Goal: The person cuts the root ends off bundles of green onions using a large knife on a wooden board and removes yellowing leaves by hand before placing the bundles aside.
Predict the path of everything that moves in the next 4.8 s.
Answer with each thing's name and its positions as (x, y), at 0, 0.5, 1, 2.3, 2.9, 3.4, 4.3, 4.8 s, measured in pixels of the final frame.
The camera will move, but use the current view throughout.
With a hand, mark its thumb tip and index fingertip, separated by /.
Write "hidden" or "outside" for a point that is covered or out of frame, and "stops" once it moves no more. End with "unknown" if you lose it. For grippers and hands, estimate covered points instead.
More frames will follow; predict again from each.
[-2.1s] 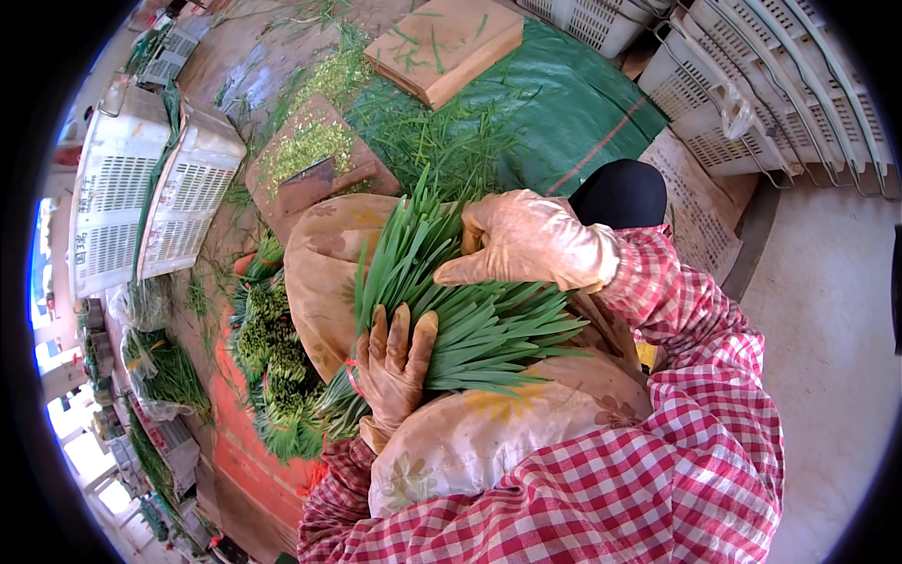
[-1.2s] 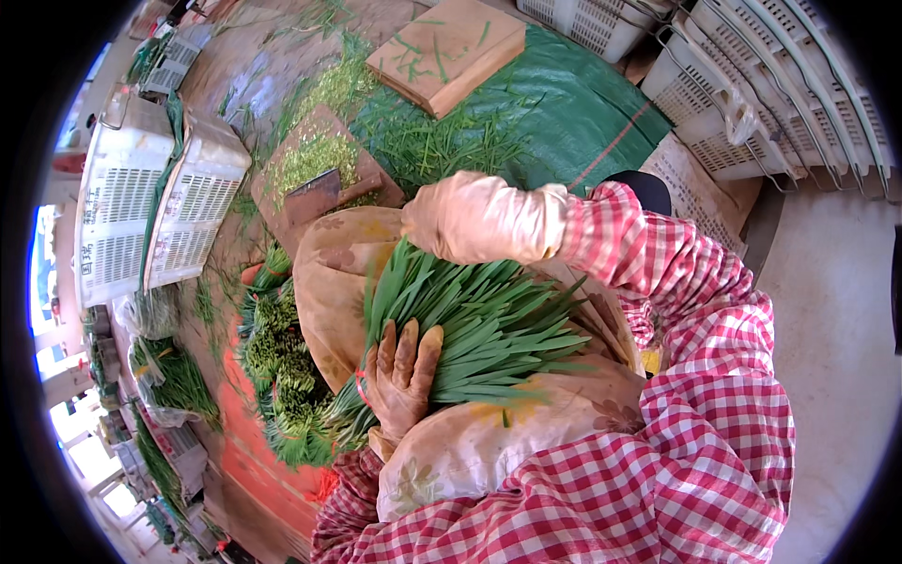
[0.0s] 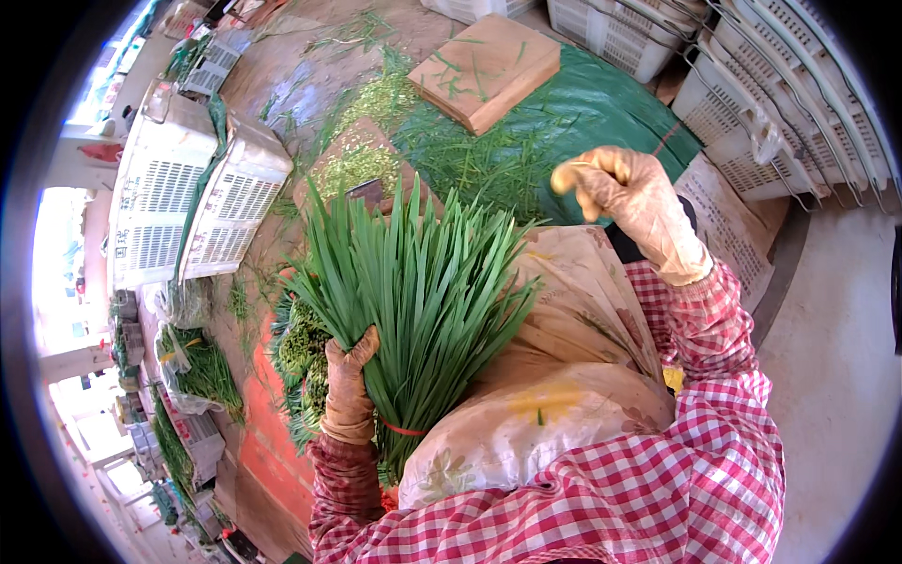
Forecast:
tied green onion bundle: (406, 331) (426, 326) (422, 318) (402, 322) (380, 325) (387, 332) (379, 331) (346, 312)
left hand: (371, 330)/(374, 313) (377, 332)/(378, 310) (388, 334)/(393, 310) (362, 305)/(375, 289) (332, 307)/(342, 286) (323, 316)/(341, 295) (321, 312)/(346, 292) (314, 320)/(329, 314)
right hand: (576, 171)/(567, 188) (524, 248)/(525, 276) (541, 246)/(533, 263) (698, 194)/(679, 228) (471, 291)/(448, 281) (479, 263)/(465, 240) (471, 374)/(462, 355) (441, 329)/(420, 296)

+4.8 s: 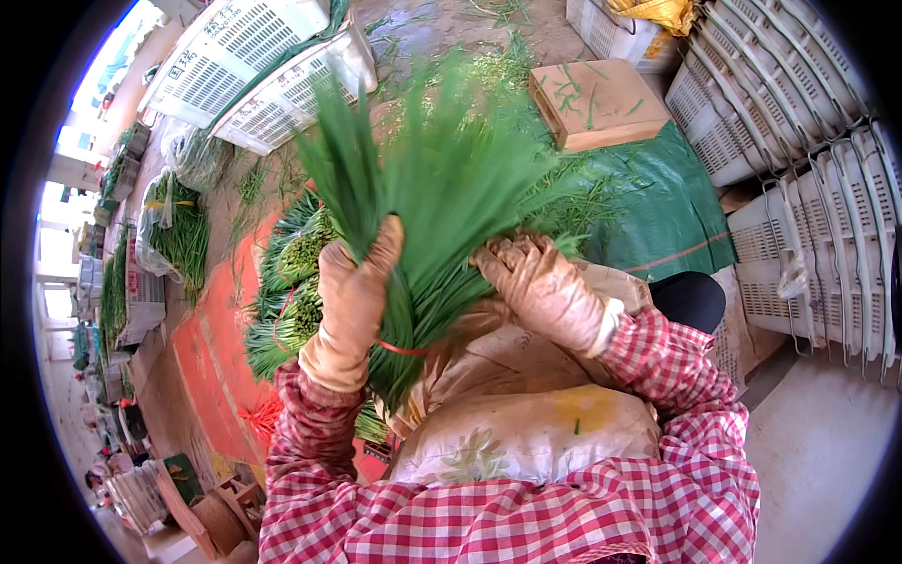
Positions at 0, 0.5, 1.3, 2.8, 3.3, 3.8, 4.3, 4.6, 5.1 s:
large cleaver knife: (432, 152) (432, 152) (432, 152) (432, 152) (432, 152) (432, 152) (435, 159) (466, 160) (439, 170)
tied green onion bundle: (420, 240) (478, 259) (462, 287) (352, 248) (453, 249) (443, 254) (391, 234) (382, 248) (381, 235)
left hand: (403, 228)/(414, 231) (465, 327)/(491, 263) (517, 352)/(542, 332) (408, 182)/(331, 154) (471, 233)/(457, 205) (451, 234)/(441, 209) (411, 208)/(386, 199) (433, 209)/(402, 203) (428, 210)/(406, 204)
right hand: (492, 301)/(486, 262) (607, 228)/(608, 212) (443, 344)/(406, 249) (479, 180)/(474, 126) (538, 174)/(534, 165) (487, 162)/(490, 154) (475, 184)/(465, 151) (467, 172)/(464, 150) (482, 189)/(488, 185)

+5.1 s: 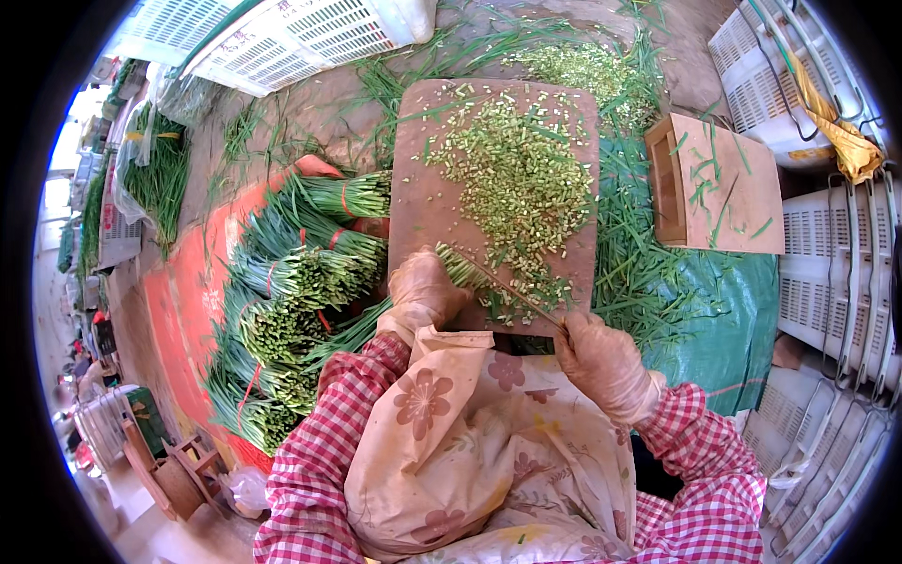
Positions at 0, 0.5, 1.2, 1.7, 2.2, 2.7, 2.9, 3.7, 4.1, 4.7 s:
large cleaver knife: (507, 289) (502, 290) (453, 243) (481, 193) (492, 216) stops
tied green onion bundle: (388, 310) (386, 309) (390, 314) (384, 315) (434, 330) (668, 454) (696, 359) (328, 469) (280, 428) (175, 313)
left hand: (465, 292)/(434, 265) (466, 294)/(440, 270) (467, 292)/(449, 275) (451, 283)/(435, 267) (501, 321)/(451, 283) unknown
right hand: (560, 336)/(571, 331) (561, 346)/(571, 341) (506, 307)/(519, 303) (521, 236)/(532, 237) (670, 275)/(655, 256) (702, 519)/(691, 482) (706, 511)/(709, 465) outside/(382, 538) (712, 450)/(725, 416) (658, 407)/(670, 379)

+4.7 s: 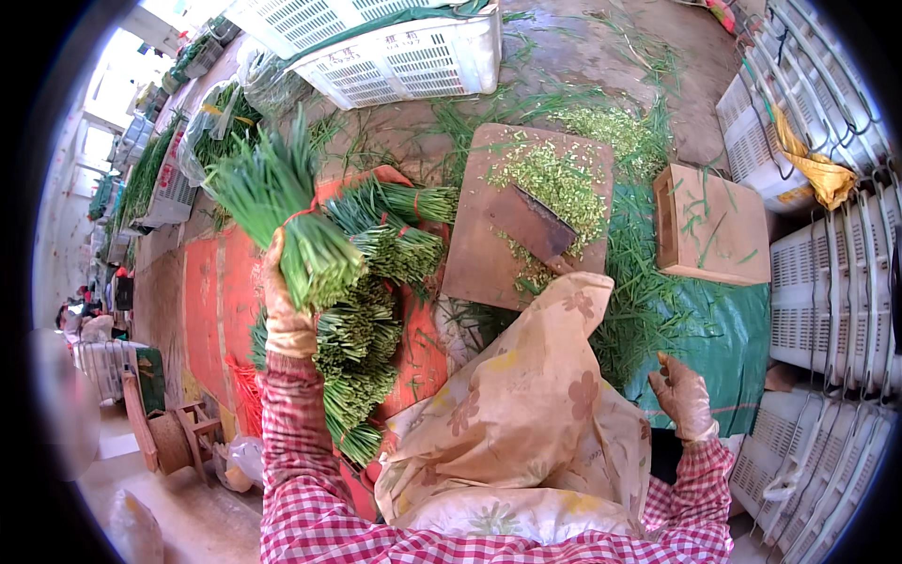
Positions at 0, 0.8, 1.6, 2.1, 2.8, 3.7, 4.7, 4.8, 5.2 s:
large cleaver knife: (536, 227) (536, 227) (536, 227) (540, 223) (544, 215) (536, 255) (532, 220) (536, 237) (541, 251)
tied green onion bundle: (289, 226) (390, 165) (412, 144) stops
tied green onion bundle: (409, 203) (409, 203) (406, 171) (464, 271) (471, 288) (436, 299) (444, 299) (443, 298) (446, 310)
left hand: (279, 235)/(294, 225) (381, 159)/(381, 177) (416, 188)/(404, 159) (501, 258)/(480, 225) (510, 282)/(472, 231) (520, 271)/(496, 255) stops
right hand: (652, 379)/(663, 360) (639, 393)/(648, 377) (649, 348)/(655, 333) (546, 272)/(554, 239) (566, 273)/(567, 258) (585, 306)/(586, 303) (567, 263)/(576, 263) (572, 277)/(583, 278) (582, 291)/(592, 290)

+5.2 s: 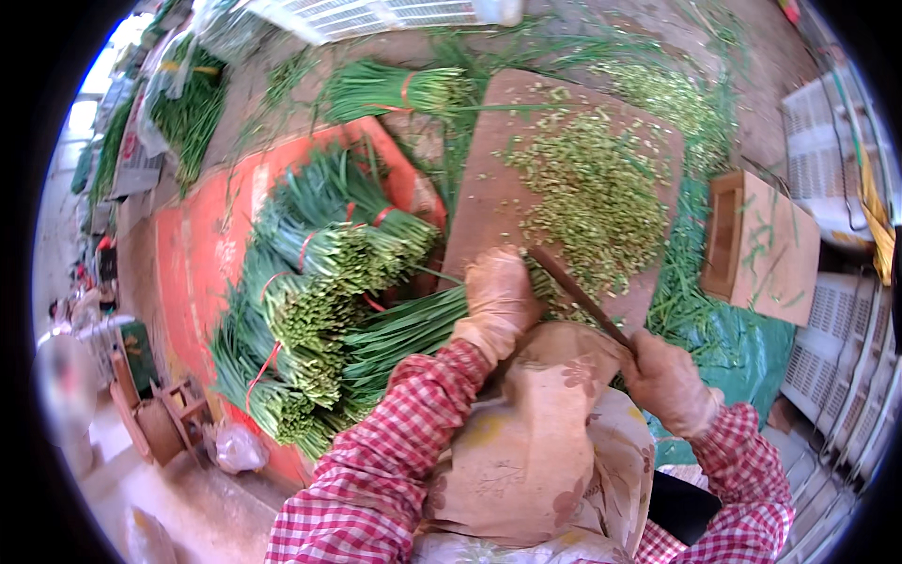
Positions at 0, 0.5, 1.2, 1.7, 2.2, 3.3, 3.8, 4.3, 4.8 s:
large cleaver knife: (575, 293) (560, 265) (609, 257) (565, 285) stops
tied green onion bundle: (437, 319) (448, 326) (414, 215) (399, 164) stops
tied green onion bundle: hidden hidden hidden hidden (314, 434) (280, 467) outside outside (384, 494)
left hand: (539, 294)/(511, 267) (537, 297)/(512, 257) (544, 241)/(552, 209) (305, 328)/(269, 246) (371, 484)/(362, 482) (256, 480)/(261, 464) outside outside (411, 527)/(399, 454)
right hand: (621, 354)/(634, 352) (607, 325)/(615, 322) (618, 283)/(628, 276) (618, 274)/(606, 281) (699, 335)/(694, 322) (699, 417)/(703, 400) outside outside (582, 461)/(595, 400)

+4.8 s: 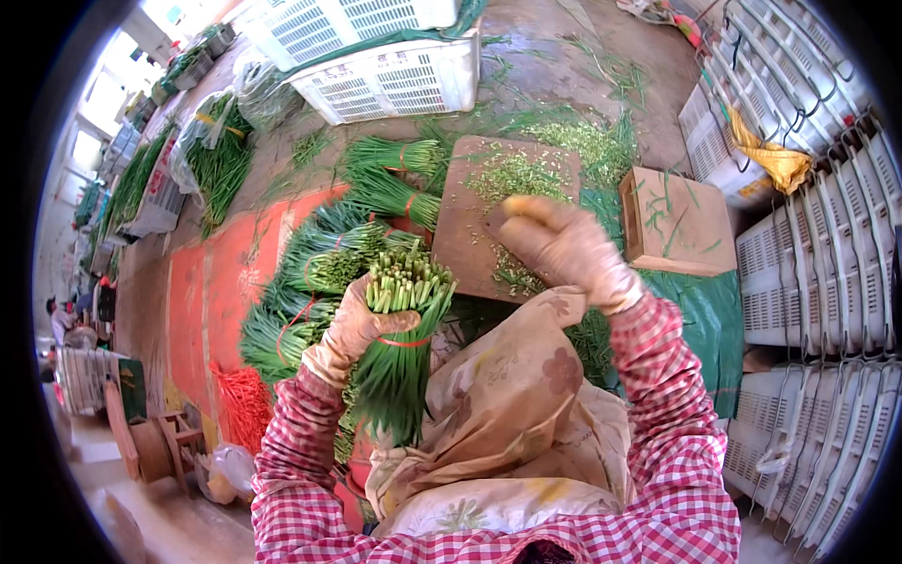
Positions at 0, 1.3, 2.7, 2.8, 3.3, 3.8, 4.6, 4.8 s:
large cleaver knife: (496, 226) (518, 234) (484, 220) (487, 220) (507, 233) (484, 218) (543, 224) (569, 218)
tied green onion bundle: (402, 331) (432, 288) (428, 299) (429, 297) (427, 302) (433, 299) (400, 205) (400, 205)
left hand: (423, 324)/(420, 274) (489, 265)/(470, 252) (494, 271)/(474, 258) (492, 272)/(472, 254) (493, 268)/(477, 253) (494, 270)/(482, 260) (349, 246)/(342, 199) (256, 388)/(239, 378)
right hand: (516, 241)/(515, 216) (551, 277)/(561, 281) (511, 253)/(519, 257) (514, 243)/(522, 249) (537, 271)/(545, 273) (509, 248)/(516, 252) (571, 254)/(570, 257) (594, 251)/(599, 249)

